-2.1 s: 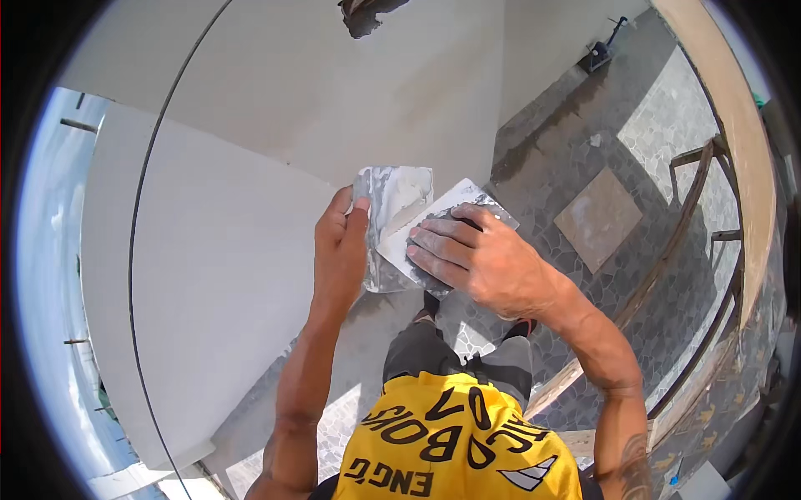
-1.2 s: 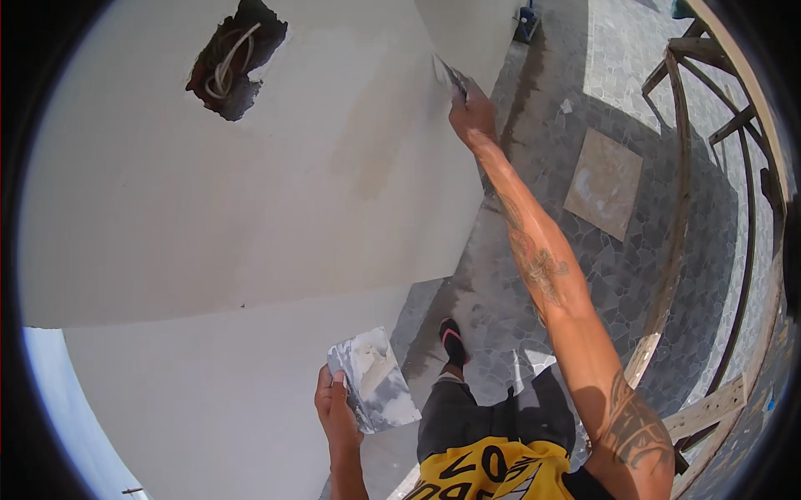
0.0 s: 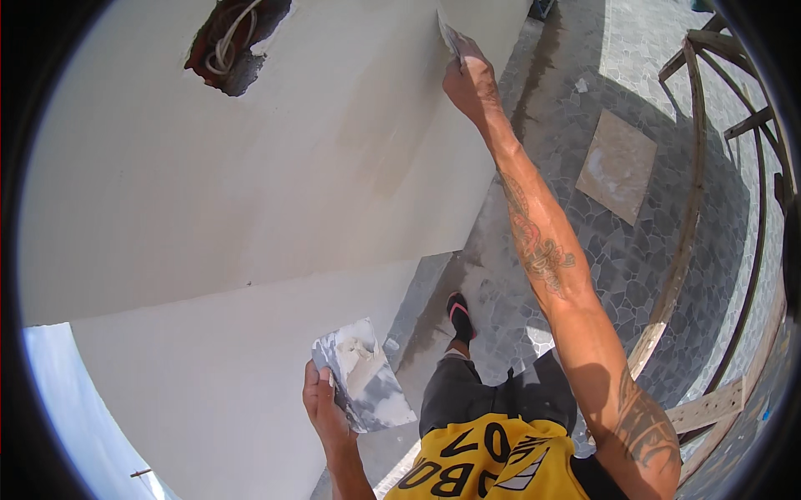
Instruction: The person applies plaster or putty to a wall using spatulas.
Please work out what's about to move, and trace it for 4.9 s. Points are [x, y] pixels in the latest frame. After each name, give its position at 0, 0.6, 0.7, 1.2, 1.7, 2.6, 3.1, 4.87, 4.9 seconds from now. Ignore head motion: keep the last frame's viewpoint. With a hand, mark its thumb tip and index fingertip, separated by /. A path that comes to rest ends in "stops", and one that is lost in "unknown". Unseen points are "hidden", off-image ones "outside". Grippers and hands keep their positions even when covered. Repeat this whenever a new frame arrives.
wide metal putty blade: [363, 377] [336, 395] [340, 396] [346, 393] [338, 393] [341, 393] stops
black-handled putty scraper: [449, 40] [374, 259] [418, 160] [382, 9] [339, 226] [405, 90] [315, 187] [387, 60] [383, 72]
left hand: [324, 370]/[331, 352] [293, 391]/[299, 374] [298, 393]/[305, 376] [304, 388]/[308, 366] [300, 391]/[303, 374] [302, 393]/[305, 373] [304, 391]/[307, 373] stops
right hand: [455, 63]/[448, 33] [393, 273]/[364, 235] [430, 198]/[413, 150] [397, 43]/outside [373, 255]/[329, 209] [418, 138]/[400, 80] [340, 220]/[303, 165] [407, 85]/[391, 39] [402, 108]/[379, 59]

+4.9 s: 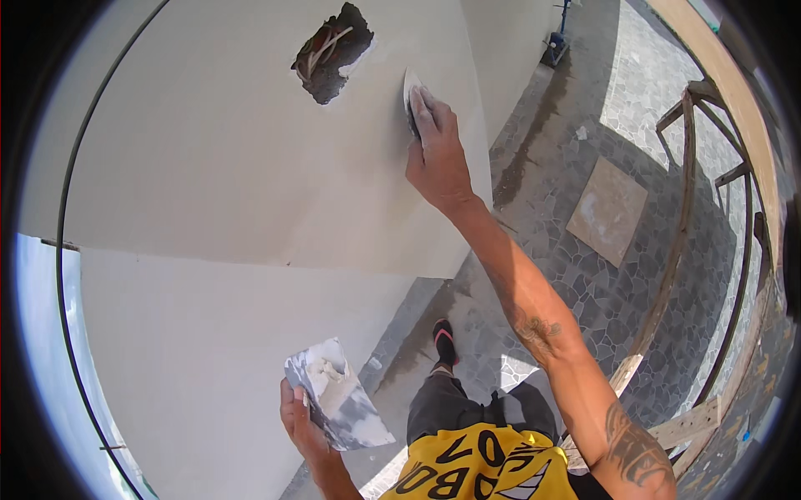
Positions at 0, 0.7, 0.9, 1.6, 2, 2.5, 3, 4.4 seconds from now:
wide metal putty blade: [338, 395] [337, 395] [336, 395] [330, 397] [332, 398] [362, 356] [422, 339] [336, 373]
black-handled putty scraper: [414, 101] [382, 218] [441, 50] [491, 131] [448, 114] [437, 287] [462, 331] [361, 213]
left hand: [297, 386]/[303, 370] [298, 386]/[303, 368] [297, 386]/[304, 369] [292, 391]/[298, 372] [294, 391]/[299, 374] [326, 350]/[335, 333] [398, 313]/[411, 300] [308, 359]/[318, 349]
right hand: [425, 137]/[413, 89] [405, 237]/[379, 201] [442, 87]/[441, 42] [484, 136]/[484, 113] [449, 132]/[448, 99] [449, 303]/[434, 278] [478, 361]/[449, 343] [370, 249]/[363, 205]

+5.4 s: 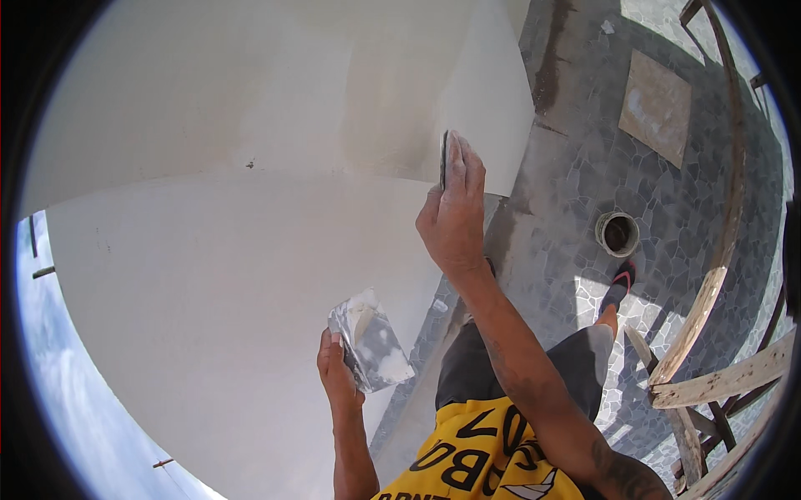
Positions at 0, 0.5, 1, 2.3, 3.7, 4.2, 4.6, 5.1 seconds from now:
wide metal putty blade: [370, 343] [365, 344] [361, 347] [365, 346] [348, 355] [341, 353] [338, 353] [332, 351]
black-handled putty scraper: [444, 160] [446, 167] [437, 189] [446, 83] [308, 202] [310, 206] [309, 144] [303, 223]
left hand: [337, 336]/[347, 321] [330, 339]/[340, 323] [326, 342]/[335, 327] [327, 340]/[339, 323] [310, 351]/[320, 333] [304, 352]/[313, 334] [302, 353]/[312, 336] [295, 351]/[305, 331]
right hand: [434, 190]/[442, 139] [424, 205]/[426, 145] [423, 218]/[444, 165] [444, 109]/[446, 87] [326, 229]/[287, 183] [338, 232]/[314, 185] [353, 198]/[314, 123] [346, 245]/[290, 205]

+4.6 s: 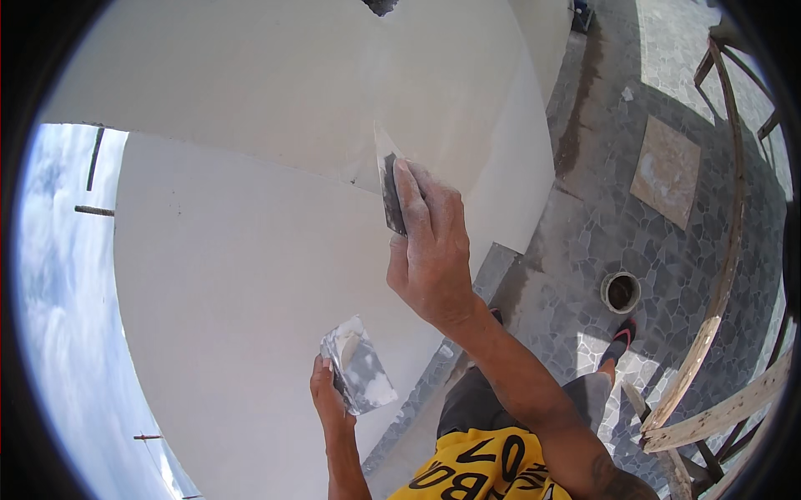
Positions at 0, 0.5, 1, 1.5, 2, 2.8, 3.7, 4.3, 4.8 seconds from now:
wide metal putty blade: [359, 365] [355, 361] [348, 364] [350, 365] [349, 370] [341, 372] stops
black-handled putty scraper: [390, 180] [372, 238] [370, 229] [367, 193] [415, 71] [376, 220] [358, 193] [350, 243] [419, 215]
left hand: [326, 359]/[338, 346] [322, 356]/[333, 341] [317, 360]/[327, 345] [317, 360]/[328, 346] [317, 365]/[327, 352] [310, 366]/[319, 351] stops
right hand: [412, 228]/[402, 166] [398, 264]/[371, 221] [375, 266]/[369, 214] [375, 247]/[381, 188] [441, 117]/[423, 62] [382, 244]/[381, 199] [373, 214]/[360, 173] [378, 261]/[350, 223] [436, 234]/[416, 200]

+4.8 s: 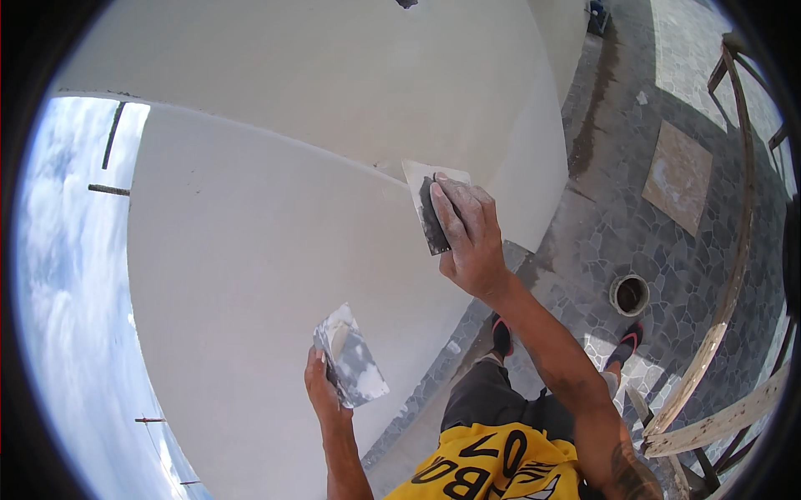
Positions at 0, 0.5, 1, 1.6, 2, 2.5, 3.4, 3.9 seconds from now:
wide metal putty blade: [350, 356] [354, 355] [356, 350] [357, 350] [365, 344] [465, 276] [497, 237] [468, 308]
black-handled putty scraper: [436, 203] [422, 180] [392, 193] [408, 224] [430, 116] [510, 253] [563, 222] [549, 59]
left hand: [318, 350]/[332, 338] [322, 349]/[334, 336] [325, 341]/[336, 328] [324, 342]/[336, 327] [328, 332]/[341, 318] [430, 248]/[444, 239] [462, 210]/[474, 205] [439, 285]/[451, 280]
right hand: [451, 222]/[433, 186] [432, 221]/[414, 175] [402, 218]/[386, 178] [434, 245]/[411, 210] [457, 154]/[453, 107] [545, 274]/[514, 249] [595, 245]/[572, 215] [556, 69]/[553, 55]

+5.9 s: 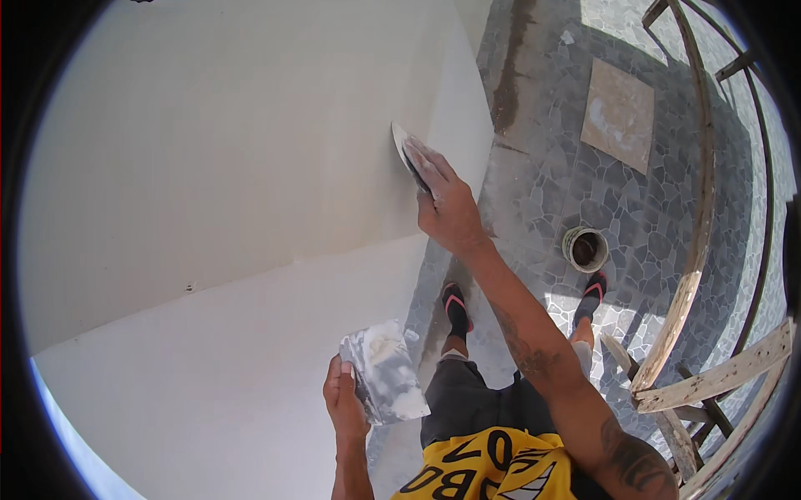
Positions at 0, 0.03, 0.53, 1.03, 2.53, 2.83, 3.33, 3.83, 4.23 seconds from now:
wide metal putty blade: [384, 372] [385, 373] [373, 382] [368, 382] [368, 382] [367, 381] [365, 380] [371, 377] [377, 379]
black-handled putty scraper: [412, 157] [408, 173] [418, 224] [442, 219] [410, 236] [458, 87] [406, 238] [490, 122] [446, 2]
left hand: [346, 364]/[359, 352] [346, 364]/[359, 352] [337, 377]/[347, 363] [333, 377]/[342, 362] [332, 377]/[343, 364] [332, 376]/[343, 363] [329, 375]/[340, 361] [332, 370]/[343, 356] [338, 369]/[350, 355]
right hand: [429, 183]/[407, 139] [425, 203]/[404, 156] [411, 256]/[414, 209] [434, 244]/[436, 221] [429, 250]/[414, 215] [463, 110]/[456, 82] [423, 260]/[403, 220] [488, 134]/[486, 111] [453, 14]/outside

